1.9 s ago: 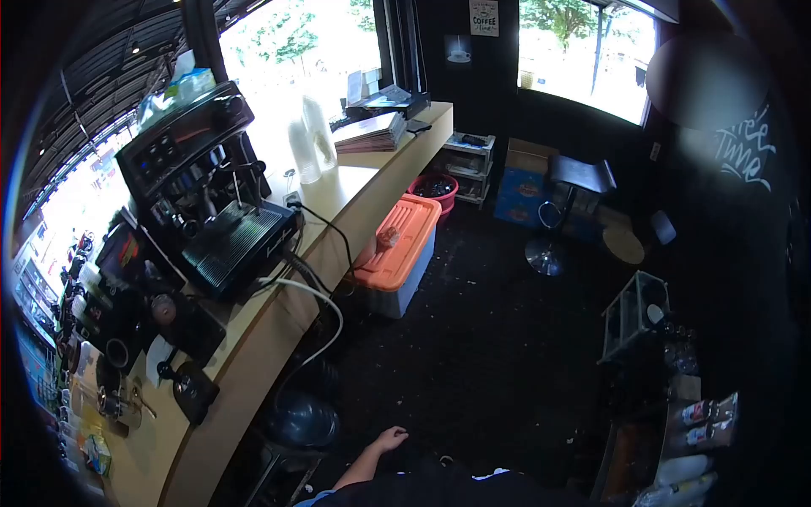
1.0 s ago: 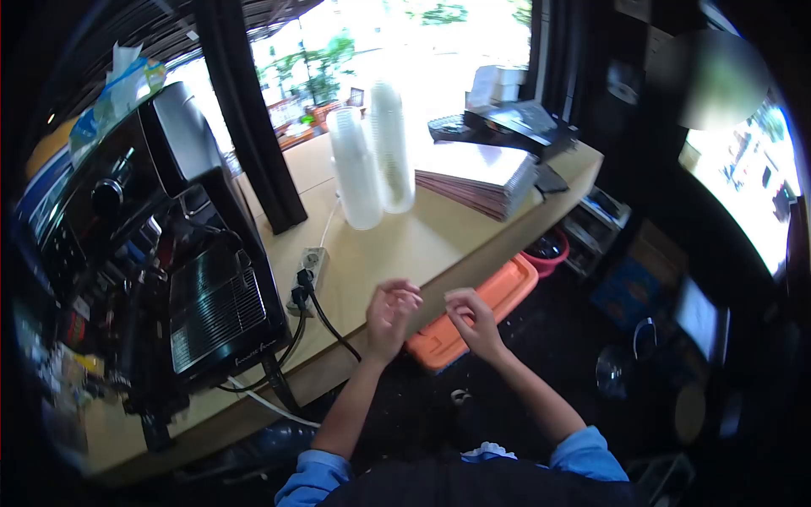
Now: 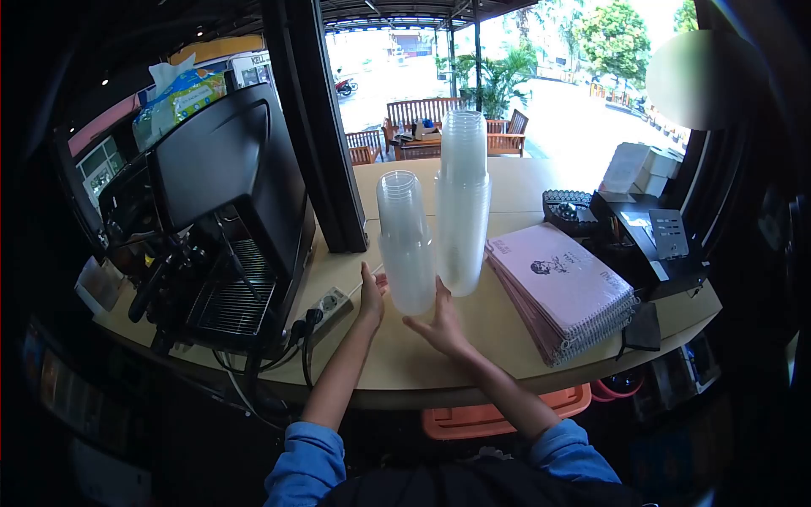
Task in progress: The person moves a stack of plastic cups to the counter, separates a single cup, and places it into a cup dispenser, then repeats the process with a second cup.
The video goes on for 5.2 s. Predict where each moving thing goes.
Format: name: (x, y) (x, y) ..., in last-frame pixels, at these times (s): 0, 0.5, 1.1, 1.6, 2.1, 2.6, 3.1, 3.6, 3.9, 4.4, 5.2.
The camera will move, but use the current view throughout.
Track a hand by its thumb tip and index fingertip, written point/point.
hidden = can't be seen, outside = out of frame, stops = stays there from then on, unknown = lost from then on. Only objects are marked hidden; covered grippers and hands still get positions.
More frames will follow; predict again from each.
tall stack of clear plastic cups: (407, 250) (419, 269) (408, 298) (253, 465) outside (131, 483) (112, 407) (109, 335) (110, 299) (119, 289) (118, 284)
left hand: (365, 261)/(390, 267) (388, 296)/(410, 291) (371, 328)/(390, 312) (245, 502)/(262, 475) outside (135, 506)/(140, 493) (109, 429)/(115, 415) (109, 365)/(109, 346) (113, 326)/(111, 309) (122, 308)/(121, 290) (112, 291)/(111, 272)
right hand: (408, 318)/(443, 274) (408, 337)/(442, 291) (403, 366)/(434, 305) outside/(269, 465) outside outside/(136, 483) (120, 439)/(115, 409) (107, 369)/(111, 343) (109, 330)/(111, 304) (104, 297)/(110, 273) (95, 274)/(103, 252)

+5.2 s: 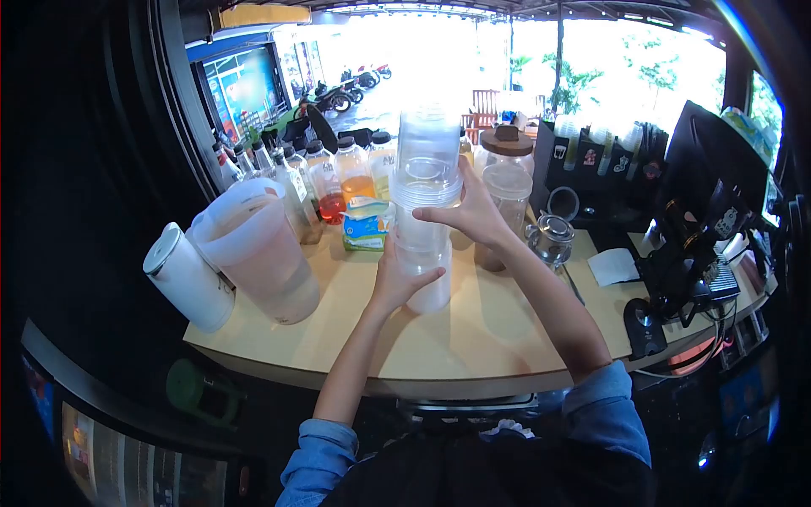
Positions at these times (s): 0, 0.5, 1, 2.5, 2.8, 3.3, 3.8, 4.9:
short stack of clear cups with yellow print: (428, 158) (428, 143) (483, 113) (556, 319) (567, 311) (569, 310) (570, 311) (537, 306)
left hand: (443, 271)/(402, 222) (442, 249)/(401, 212) (476, 204)/(424, 143) (549, 344)/(538, 298) (556, 336)/(544, 299) (555, 334)/(547, 298) (556, 334)/(547, 298) (524, 305)/(500, 283)
right hand: (418, 216)/(445, 159) (415, 201)/(438, 151) (467, 171)/(488, 113) (577, 299)/(569, 300) (593, 300)/(584, 301) (594, 314)/(588, 314) (595, 313)/(589, 314) (562, 326)/(559, 316)

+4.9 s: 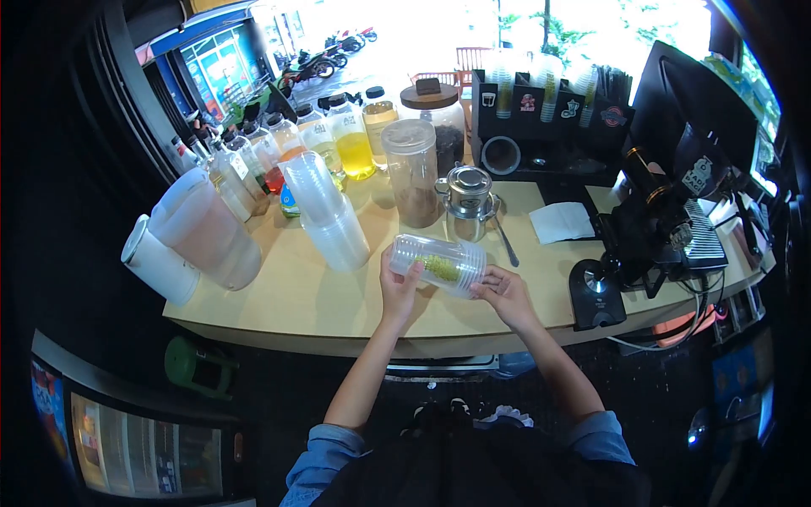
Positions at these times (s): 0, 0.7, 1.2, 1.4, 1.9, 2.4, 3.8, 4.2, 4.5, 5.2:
tall stack of clear plastic cups: (328, 217) (328, 217) (328, 217) (328, 217) (328, 217) (328, 217) (321, 239) (328, 250) (319, 232) (319, 232)
short stack of clear cups with yellow print: (438, 265) (459, 228) (490, 48) (496, 44) (495, 65) (500, 68) stops
short stack of clear cups with yellow print: hidden hidden hidden hidden hidden hidden (307, 202) (294, 169) (323, 162) (404, 267)
left hand: (422, 263)/(404, 241) (467, 230)/(445, 203) (507, 43)/(469, 22) (511, 42)/(484, 20) (507, 76)/(482, 52) (497, 79)/(493, 46) (343, 264)/(301, 236) (340, 265)/(302, 239) (326, 261)/(283, 242) (382, 295)/(377, 247)
right hand: (472, 287)/(470, 276) (495, 269)/(493, 253) (549, 114)/(552, 106) (544, 101)/(548, 90) (530, 91)/(535, 76) (516, 83)/(508, 49) (316, 258)/(318, 198) (287, 228)/(307, 164) (317, 218)/(341, 157) (455, 233)/(436, 248)

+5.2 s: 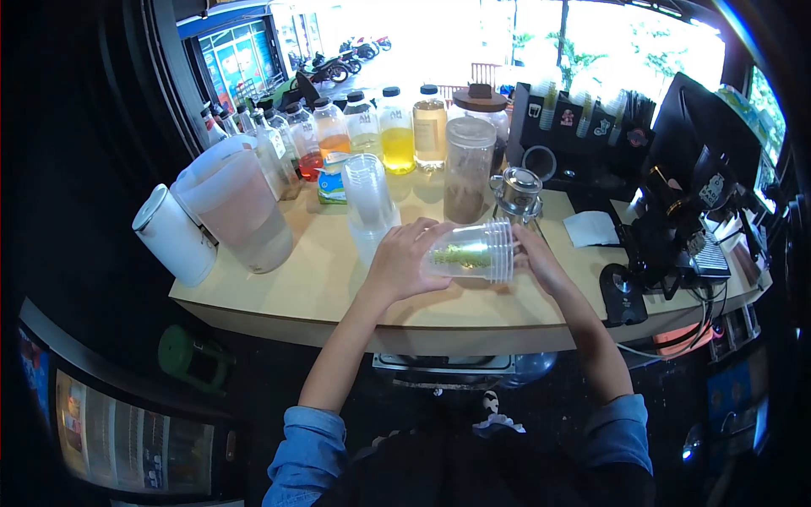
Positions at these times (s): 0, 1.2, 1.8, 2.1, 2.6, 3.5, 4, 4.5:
short stack of clear cups with yellow print: (470, 252) (460, 270) (442, 252) (452, 245) (507, 213) (626, 74) (620, 95) (625, 101)
left hand: (448, 279)/(451, 229) (451, 293)/(427, 249) (436, 230)/(429, 223) (438, 230)/(432, 222) (501, 206)/(467, 177) (634, 69)/(611, 40) (633, 92)/(610, 65) (625, 97)/(622, 75)
right hand: (518, 224)/(495, 239) (496, 272)/(486, 265) (462, 293)/(457, 273) (475, 287)/(474, 269) (543, 239)/(542, 239) (618, 162)/(617, 148) (626, 170)/(624, 158) (631, 180)/(627, 170)

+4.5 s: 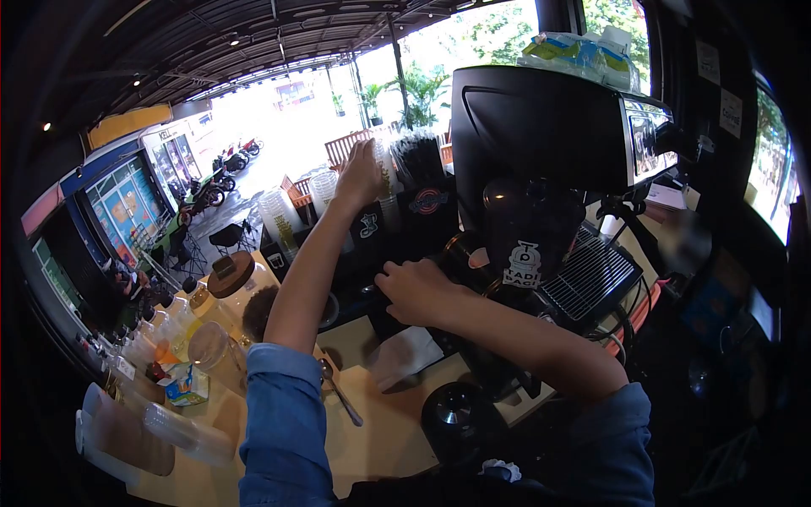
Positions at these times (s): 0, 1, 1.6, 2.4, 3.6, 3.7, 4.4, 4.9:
short stack of clear cups with yellow print: hidden hidden (172, 427) (160, 422) (229, 456) (229, 457) (245, 476) (246, 476)
left hand: (380, 165)/(367, 136) (185, 459)/(172, 451) (215, 464)/(174, 434) (207, 463)/(169, 437) (224, 476)/(196, 443) (229, 477)/(201, 442) (264, 497)/(238, 454) (266, 494)/(238, 457)
right hand: (399, 301)/(390, 288) (233, 465)/(227, 450) (195, 470)/(182, 423) (180, 465)/(172, 421) (245, 431)/(248, 435) (249, 436)/(251, 437) (257, 480)/(251, 464) (262, 485)/(256, 471)

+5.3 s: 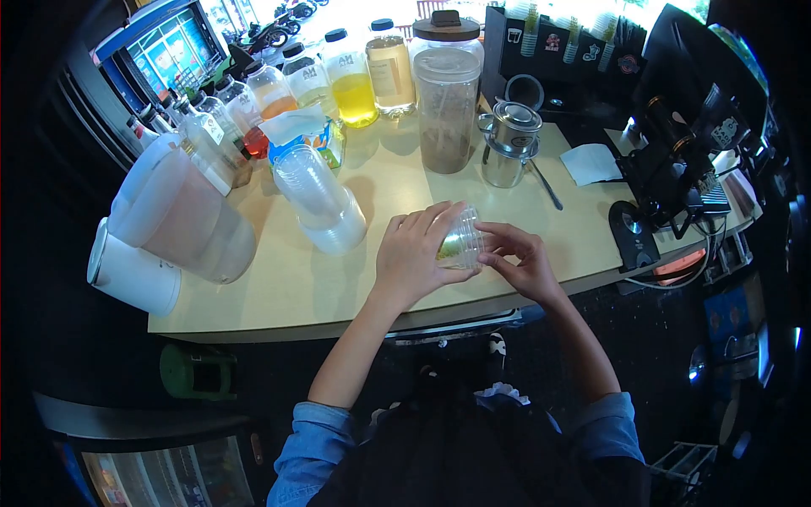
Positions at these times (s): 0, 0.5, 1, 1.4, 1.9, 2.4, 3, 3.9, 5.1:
short stack of clear cups with yellow print: (455, 238) (456, 237) (446, 238) (438, 241) (446, 225) (536, 80) outside (585, 2) (604, 14)
left hand: (472, 270)/(462, 205) (473, 269)/(458, 203) (455, 269)/(429, 200) (431, 274)/(410, 222) (435, 245)/(398, 197) (540, 95)/(476, 50) outside (572, 20)/outside (323, 175)/(287, 156)
right hand: (482, 257)/(475, 227) (484, 256)/(476, 228) (476, 255)/(477, 226) (477, 253)/(477, 230) (487, 242)/(493, 207) (561, 148)/(564, 111) (591, 50)/(594, 30) (586, 16)/outside (390, 199)/(383, 163)

